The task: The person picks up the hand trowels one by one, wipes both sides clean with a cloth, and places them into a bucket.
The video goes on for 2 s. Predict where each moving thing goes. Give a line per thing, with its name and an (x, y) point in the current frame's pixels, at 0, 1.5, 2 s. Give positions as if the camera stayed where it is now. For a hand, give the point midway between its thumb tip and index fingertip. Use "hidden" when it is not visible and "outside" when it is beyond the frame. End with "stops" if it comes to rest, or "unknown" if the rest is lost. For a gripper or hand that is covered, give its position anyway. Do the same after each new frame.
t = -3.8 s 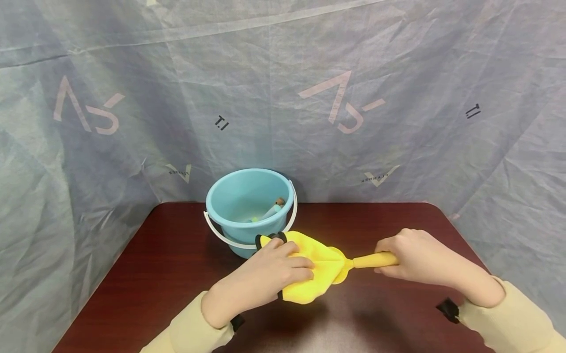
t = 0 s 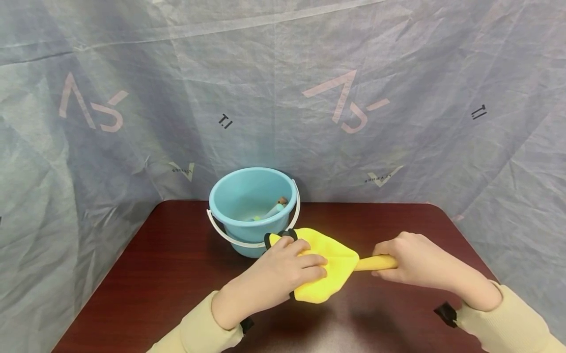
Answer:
yellow cloth with black trim: (315, 264) (286, 269) hidden
left hand: (314, 272) (284, 279) unknown

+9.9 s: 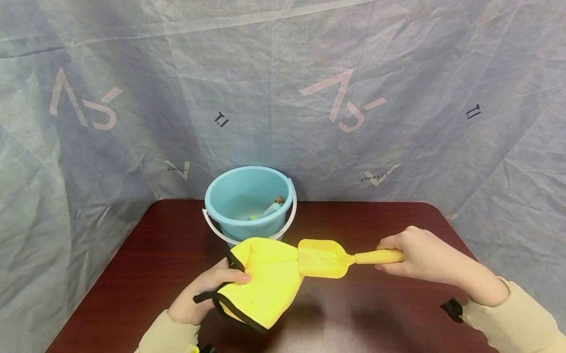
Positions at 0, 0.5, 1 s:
yellow cloth with black trim: (260, 280) (248, 282) (237, 275)
left hand: (256, 271) (238, 271) (229, 267)

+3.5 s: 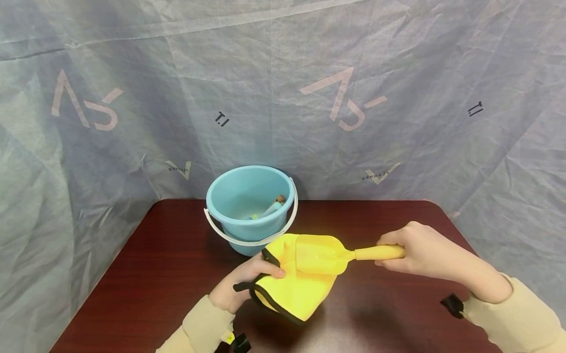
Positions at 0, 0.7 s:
yellow cloth with black trim: (294, 277) (275, 277)
left hand: (293, 268) (271, 267)

